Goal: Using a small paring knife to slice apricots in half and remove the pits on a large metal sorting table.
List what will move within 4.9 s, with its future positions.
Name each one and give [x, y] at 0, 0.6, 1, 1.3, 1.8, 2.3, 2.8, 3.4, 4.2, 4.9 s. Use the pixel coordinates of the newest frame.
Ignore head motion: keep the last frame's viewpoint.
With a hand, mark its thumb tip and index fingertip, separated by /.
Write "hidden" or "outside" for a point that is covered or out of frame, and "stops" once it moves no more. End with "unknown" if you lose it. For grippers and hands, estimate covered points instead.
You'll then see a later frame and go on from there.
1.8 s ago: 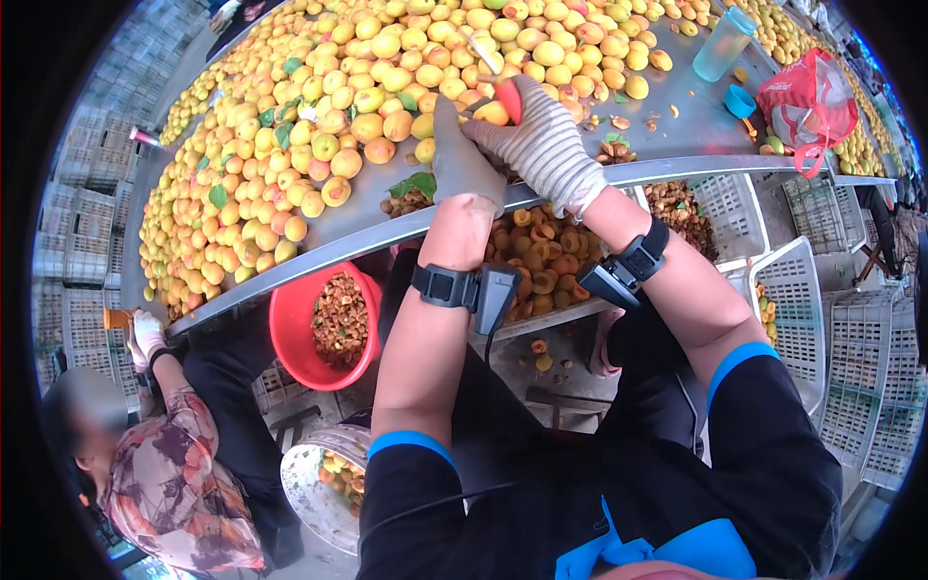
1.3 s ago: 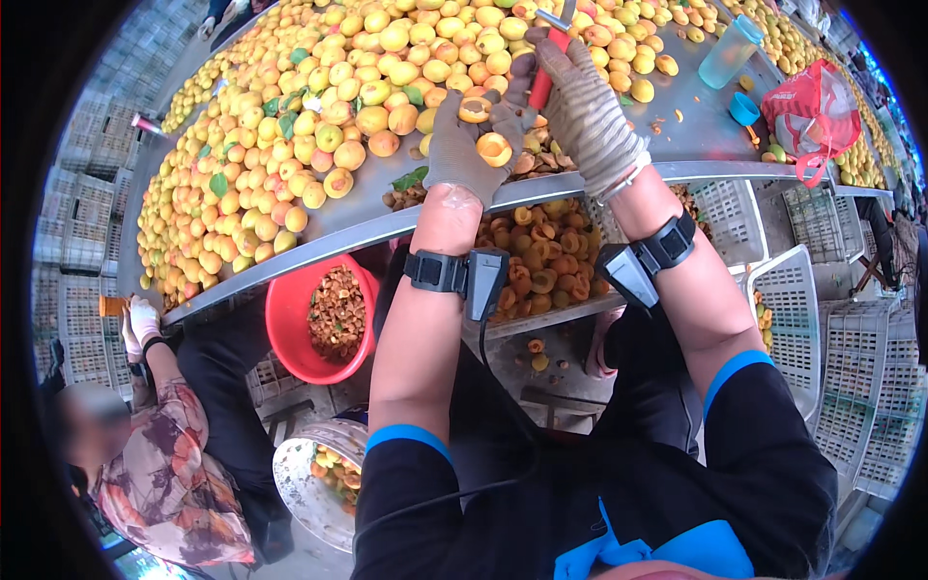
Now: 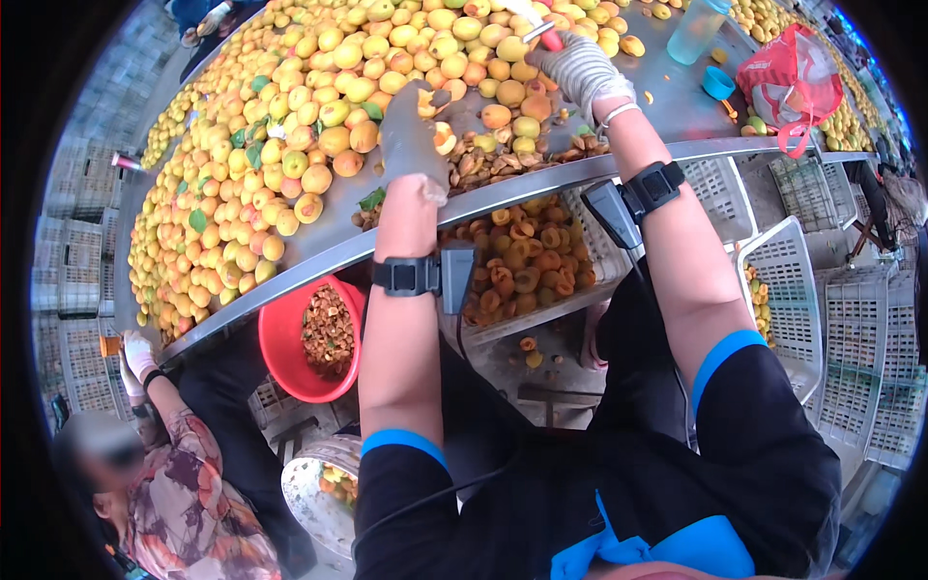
red-handled curved paring knife: [539, 30] [469, 117] [472, 83] [465, 85] [450, 102] [440, 99] [451, 122] [442, 118] [444, 134] [453, 121]
yellow-orange apricot: hidden hidden [453, 120] [440, 122] [445, 117] [418, 118] [421, 121] [419, 117] [413, 122] [435, 106]
left hand: [411, 84]/[427, 88] [518, 169]/[547, 173] [428, 102]/[455, 109] [413, 101]/[444, 105] [407, 104]/[444, 96] [392, 111]/[430, 106] [396, 106]/[443, 96] [397, 104]/[440, 96] [392, 97]/[431, 97] [413, 92]/[434, 98]
right hand: [520, 53]/[537, 48] [491, 117]/[499, 106] [455, 127]/[464, 107] [473, 104]/[476, 115] [457, 118]/[480, 115] [451, 108]/[451, 139] [452, 136]/[462, 146] [446, 126]/[458, 138] [452, 144]/[468, 150] [454, 136]/[474, 143]

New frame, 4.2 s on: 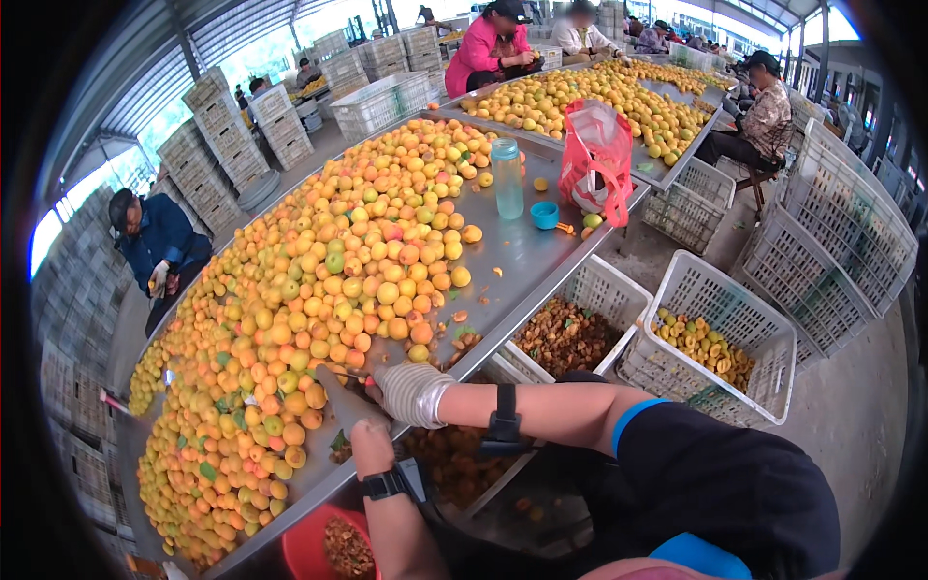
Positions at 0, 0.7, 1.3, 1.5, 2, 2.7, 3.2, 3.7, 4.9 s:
red-handled curved paring knife: [365, 380] [366, 370] [370, 366] [371, 365] [366, 369] [371, 362] [359, 374] [375, 346] [349, 362]
yellow-orange apricot: [342, 377] [353, 360] [360, 360] [358, 360] hidden hidden hidden [334, 368] [352, 373]
left hand: [321, 365]/[348, 353] [333, 357]/[351, 352] [340, 352]/[355, 353] [338, 351]/[345, 351] [332, 355]/[350, 353] [334, 349]/[359, 357] [323, 362]/[348, 358] [316, 360]/[334, 357] [332, 368]/[352, 356]
right hand: [373, 386]/[387, 385] [371, 381]/[388, 379] [376, 379]/[393, 372] [376, 378]/[391, 367] [359, 380]/[375, 384] [373, 373]/[384, 364] [361, 401]/[381, 392] [371, 385]/[381, 371] [357, 380]/[359, 374]

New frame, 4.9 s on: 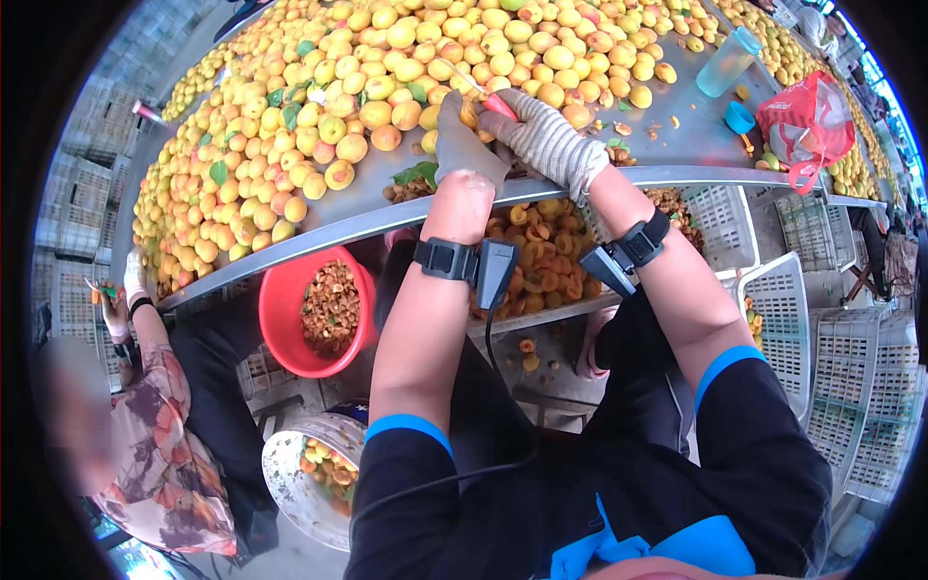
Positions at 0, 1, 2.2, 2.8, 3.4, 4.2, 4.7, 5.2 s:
red-handled curved paring knife: [484, 94] [570, 57] [517, 63] [523, 81] [546, 69] [497, 126] [493, 133] [588, 60]
yellow-orange apricot: [468, 112] [468, 116] [494, 110] [487, 106] [480, 102] [469, 120] [463, 132] [532, 223]
left hand: [450, 93]/[479, 95] [431, 87]/[462, 89] [462, 87]/[490, 89] [479, 89]/[499, 86] [462, 87]/[480, 92] [444, 91]/[471, 93] [412, 90]/[436, 95] [563, 202]/[568, 207]
right hand: [484, 117]/[484, 114] [536, 39]/[529, 74] [476, 73]/[476, 75] [501, 30]/[504, 49] [521, 48]/[518, 56] [501, 133]/[484, 102] [491, 150]/[484, 116] [569, 71]/[567, 75]

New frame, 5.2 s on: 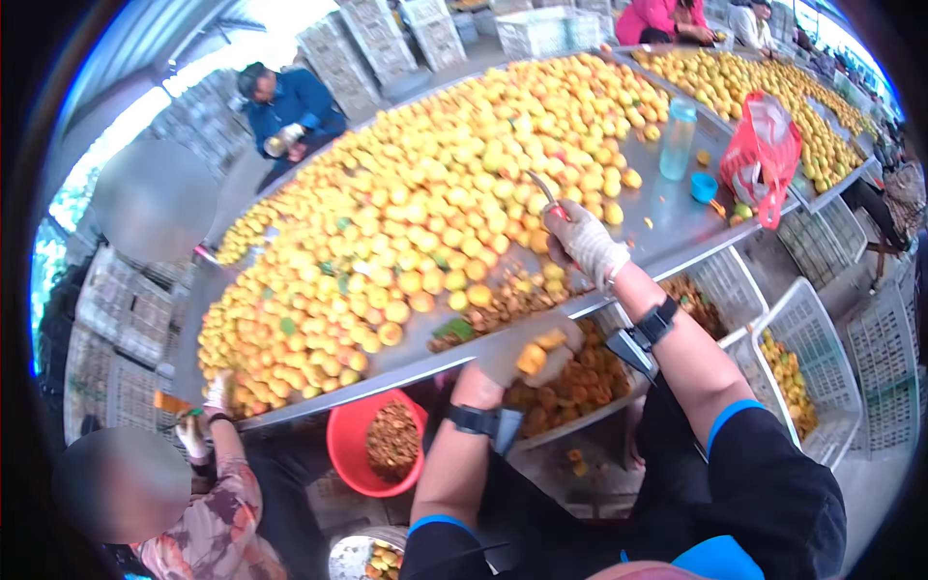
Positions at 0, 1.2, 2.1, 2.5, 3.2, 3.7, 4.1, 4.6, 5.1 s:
red-handled curved paring knife: [555, 204] [541, 208] [500, 247] [513, 246] [485, 267] [497, 275] [494, 280] [505, 267] [509, 276]
left hand: [557, 331]/[564, 333] [599, 341]/[593, 349] [453, 257]/[484, 259] [468, 258]/[492, 260] [466, 263]/[482, 261] [448, 263]/[472, 255] [445, 265]/[470, 260] [459, 255]/[500, 245] [470, 249]/[493, 252]
right hand: [543, 219]/[544, 221] [538, 233]/[551, 218] [499, 260]/[503, 264] [517, 252]/[518, 267] [487, 278]/[506, 280] [500, 278]/[512, 299] [498, 290]/[518, 297] [507, 278]/[529, 284] [507, 284]/[520, 283]

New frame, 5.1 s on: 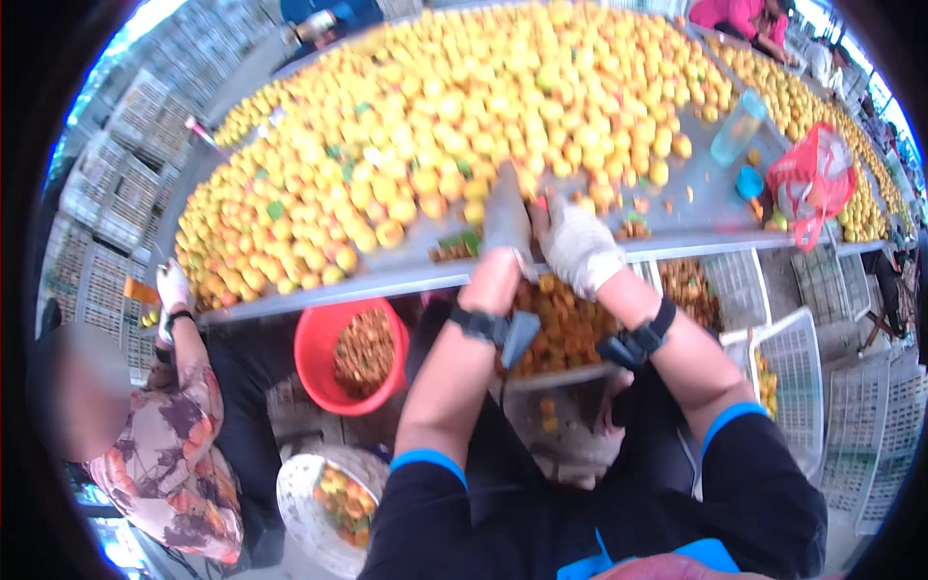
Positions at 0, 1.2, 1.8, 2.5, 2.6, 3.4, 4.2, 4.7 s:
red-handled curved paring knife: [539, 200] [527, 188] [517, 201] [529, 193] [526, 191] [514, 197] [533, 179] [526, 188]
yellow-orange apricot: hidden hidden hidden [519, 176] [519, 176] hidden [533, 199] [512, 202]
left hand: [504, 161]/[524, 172] [508, 158]/[501, 172] [491, 164]/[518, 183] [512, 162]/[511, 168] [503, 162]/[507, 168] [473, 171]/[498, 183] [510, 179]/[528, 187] [490, 180]/[530, 177]
right hand: [538, 208]/[548, 211] [520, 199]/[529, 209] [523, 200]/[531, 232] [523, 202]/[538, 207] [524, 204]/[540, 210] [515, 208]/[523, 231] [516, 211]/[532, 191] [514, 219]/[532, 196]

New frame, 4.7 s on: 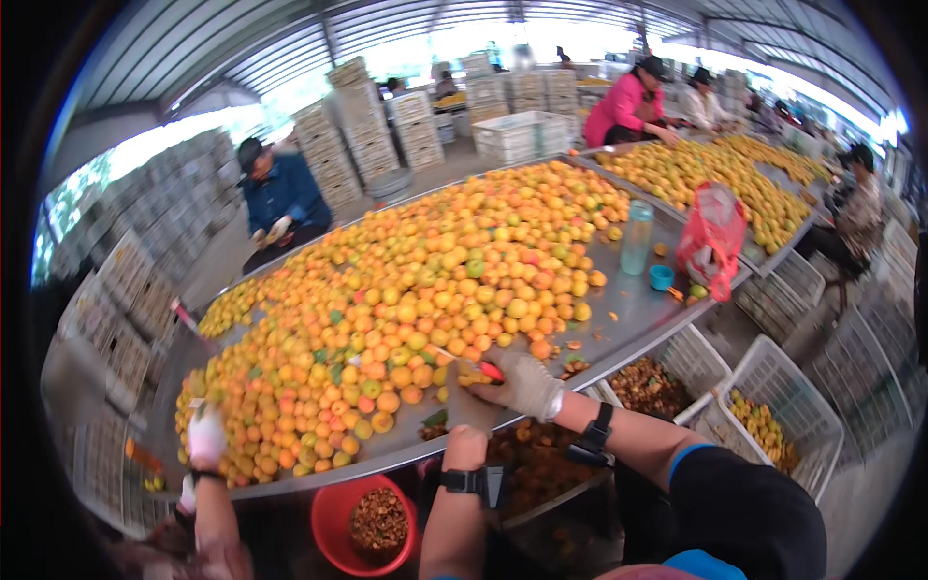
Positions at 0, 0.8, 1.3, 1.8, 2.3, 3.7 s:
red-handled curved paring knife: [478, 365] [458, 382] [502, 311] [506, 329] [501, 328] [517, 325]
left hand: [451, 364]/[482, 353] [442, 366]/[473, 357] [446, 361]/[468, 352] [458, 356]/[480, 353] [468, 351]/[481, 361] [483, 338]/[498, 340]
right hand: [476, 391]/[485, 370] [477, 397]/[474, 382] [499, 312]/[495, 315] [472, 336]/[486, 358] [475, 330]/[500, 348] [504, 294]/[519, 323]

